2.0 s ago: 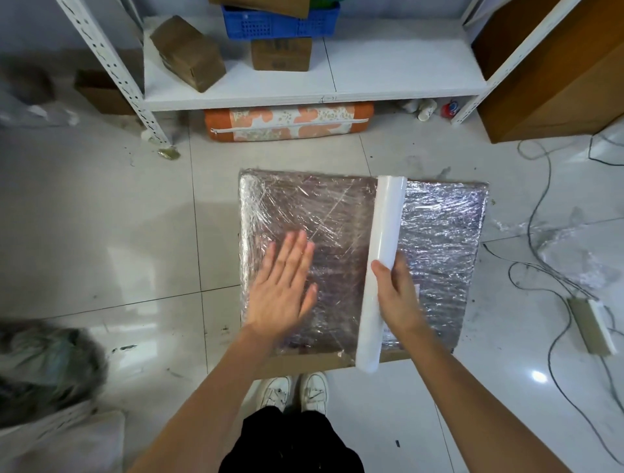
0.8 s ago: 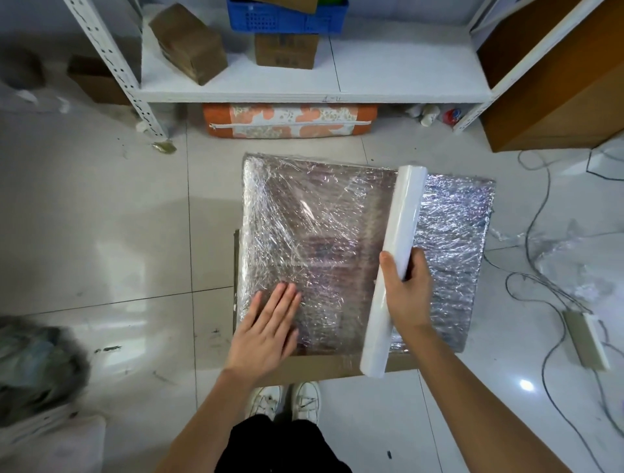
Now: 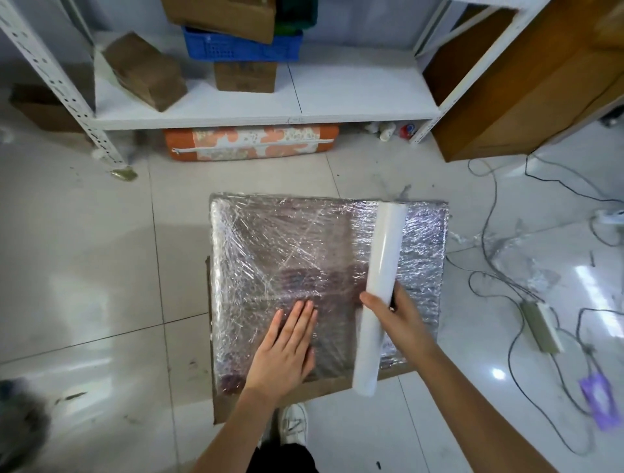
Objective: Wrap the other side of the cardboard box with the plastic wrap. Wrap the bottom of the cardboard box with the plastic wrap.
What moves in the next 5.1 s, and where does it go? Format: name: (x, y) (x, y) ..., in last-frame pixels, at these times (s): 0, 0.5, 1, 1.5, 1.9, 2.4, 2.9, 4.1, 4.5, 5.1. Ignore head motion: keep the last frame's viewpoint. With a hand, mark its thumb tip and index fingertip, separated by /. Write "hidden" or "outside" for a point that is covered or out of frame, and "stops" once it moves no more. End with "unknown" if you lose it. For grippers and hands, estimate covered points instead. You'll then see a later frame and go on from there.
large film-wrapped cardboard box: (325, 291) (329, 289) (336, 280) (334, 282) (335, 283) (333, 279) (337, 278) (337, 282) (334, 287) (329, 286)
white roll of plastic wrap: (378, 297) (395, 292) (393, 280) (392, 288) (410, 285) (410, 282) (414, 283) (413, 286) (423, 286) (440, 291)
left hand: (314, 343)/(309, 305) (314, 343)/(309, 303) (344, 314)/(328, 280) (343, 320)/(329, 285) (344, 318)/(328, 284) (377, 324)/(366, 289) (355, 273)/(342, 240) (386, 204)/(369, 177) (380, 202)/(358, 193) (379, 207)/(357, 208)
right hand: (357, 295)/(364, 281) (369, 285)/(383, 282) (369, 267)/(379, 275) (369, 310)/(375, 291) (386, 295)/(395, 282) (386, 284)/(401, 276) (391, 286)/(405, 280) (394, 280)/(403, 277) (408, 279)/(413, 283) (420, 289)/(429, 283)

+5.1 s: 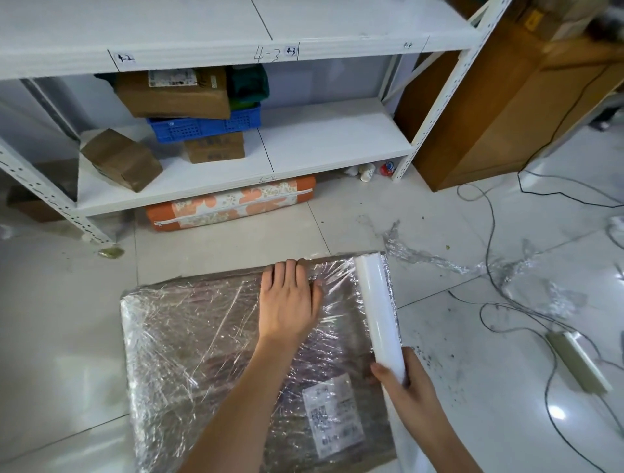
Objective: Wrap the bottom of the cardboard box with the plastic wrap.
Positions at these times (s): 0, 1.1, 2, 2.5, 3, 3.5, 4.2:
large film-wrapped cardboard box: (263, 375) (283, 377) (292, 370) (284, 363) (287, 356) (286, 361) (287, 371)
white roll of plastic wrap: (392, 367) (417, 352) (418, 348) (419, 346) (418, 342) (422, 354) (424, 360)
left hand: (312, 276)/(295, 277) (332, 276)/(305, 247) (360, 249)/(331, 247) (381, 249)/(364, 250) (390, 315)/(369, 284) (402, 365)/(383, 327) (360, 422)/(341, 378)
right hand: (369, 366)/(380, 356) (403, 336)/(408, 341) (411, 318)/(400, 324) (404, 315)/(407, 322) (409, 311)/(407, 314) (411, 326)/(414, 333) (416, 334)/(421, 349)

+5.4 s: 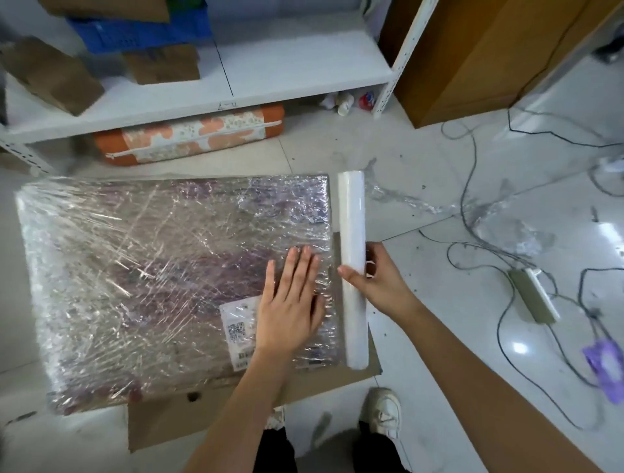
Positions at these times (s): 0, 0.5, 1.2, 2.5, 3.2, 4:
large film-wrapped cardboard box: (185, 287) (216, 276) (210, 291) (272, 302) (275, 292) (300, 220)
white roll of plastic wrap: (354, 270) (352, 259) (348, 270) (368, 283) (332, 276) (334, 229)
left hand: (319, 290)/(309, 253) (320, 280)/(305, 246) (285, 304)/(244, 285) (323, 268)/(215, 265) (284, 267)/(171, 280) (280, 224)/(191, 266)
right hand: (338, 264)/(352, 247) (337, 252)/(342, 250) (333, 275)/(339, 260) (329, 298)/(360, 259) (312, 311)/(320, 250) (326, 246)/(299, 225)

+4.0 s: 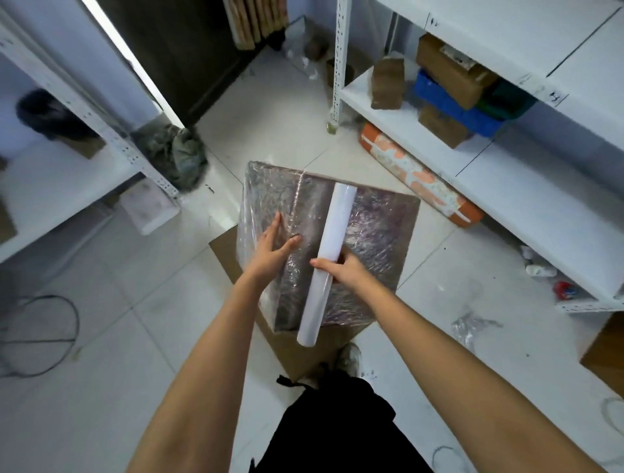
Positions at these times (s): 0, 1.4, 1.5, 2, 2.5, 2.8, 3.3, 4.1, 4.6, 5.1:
large film-wrapped cardboard box: (322, 246) (335, 258) (333, 259) (310, 274) (304, 278) (298, 276) (300, 278) (293, 276) (296, 278) (291, 274)
white roll of plastic wrap: (326, 264) (331, 274) (328, 276) (301, 295) (315, 286) (307, 290) (317, 289) (321, 286) (321, 287) (318, 280)
left hand: (307, 234)/(280, 213) (280, 259)/(262, 245) (274, 263)/(256, 246) (248, 269)/(224, 254) (241, 275)/(217, 261) (234, 277)/(212, 263) (237, 277)/(213, 265) (286, 259)/(268, 230) (244, 240)/(229, 224) (284, 264)/(267, 238)
right hand: (311, 261)/(321, 248) (314, 275)/(320, 263) (310, 276)/(317, 265) (285, 299)/(290, 287) (289, 291)/(307, 277) (287, 299)/(297, 283) (296, 287)/(313, 269) (306, 279)/(324, 272) (305, 281)/(320, 272) (301, 276)/(311, 259)

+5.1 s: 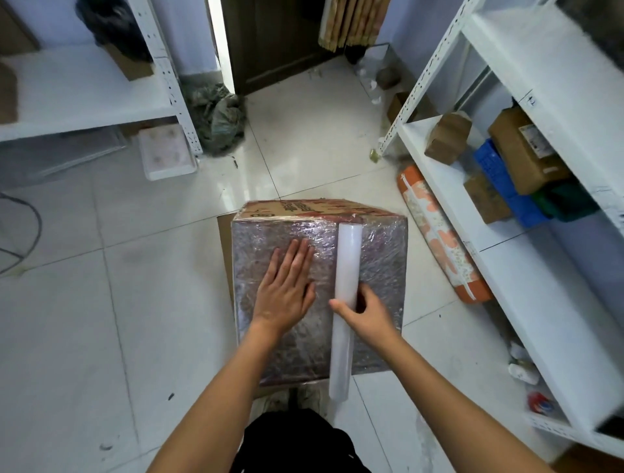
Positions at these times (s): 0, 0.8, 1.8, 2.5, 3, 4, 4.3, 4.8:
large film-wrapped cardboard box: (318, 293) (317, 286) (316, 287) (319, 285) (320, 283) (312, 276) (305, 283) (310, 285)
white roll of plastic wrap: (344, 311) (358, 297) (348, 300) (375, 296) (377, 295) (378, 285) (386, 293) (401, 295)
left hand: (314, 278)/(308, 242) (321, 295)/(319, 259) (315, 301)/(311, 269) (323, 311)/(317, 271) (333, 365)/(346, 333) (333, 313)/(336, 282) (332, 321)/(333, 289) (332, 324)/(334, 292)
right hand: (329, 299)/(343, 284) (335, 276)/(368, 267) (334, 303)/(345, 290) (359, 297)/(374, 280) (361, 297)/(377, 280) (360, 280)/(371, 270) (364, 295)/(380, 278) (377, 297)/(385, 284)

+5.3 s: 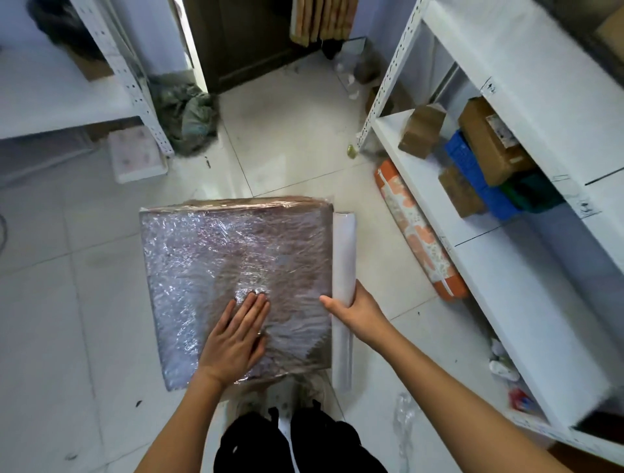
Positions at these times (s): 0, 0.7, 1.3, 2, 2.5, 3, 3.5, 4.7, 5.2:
large film-wrapped cardboard box: (244, 293) (245, 286) (248, 282) (245, 288) (248, 288) (249, 294) (247, 294) (268, 274) (268, 285)
white roll of plastic wrap: (343, 301) (348, 284) (350, 280) (350, 285) (351, 287) (352, 295) (366, 296) (352, 267) (343, 246)
left hand: (265, 330)/(267, 296) (262, 322)/(264, 289) (319, 336)/(326, 300) (334, 364)/(349, 333) (327, 257)/(328, 215) (329, 228)/(314, 206) (328, 228)/(314, 206) (339, 244)/(279, 235) (315, 241)/(248, 253)
right hand: (317, 296)/(332, 285) (330, 275)/(340, 269) (331, 272)/(339, 265) (333, 278)/(338, 274) (333, 279)/(339, 272) (342, 295)/(340, 289) (360, 285)/(352, 291) (347, 266)/(334, 262) (337, 255)/(321, 246)

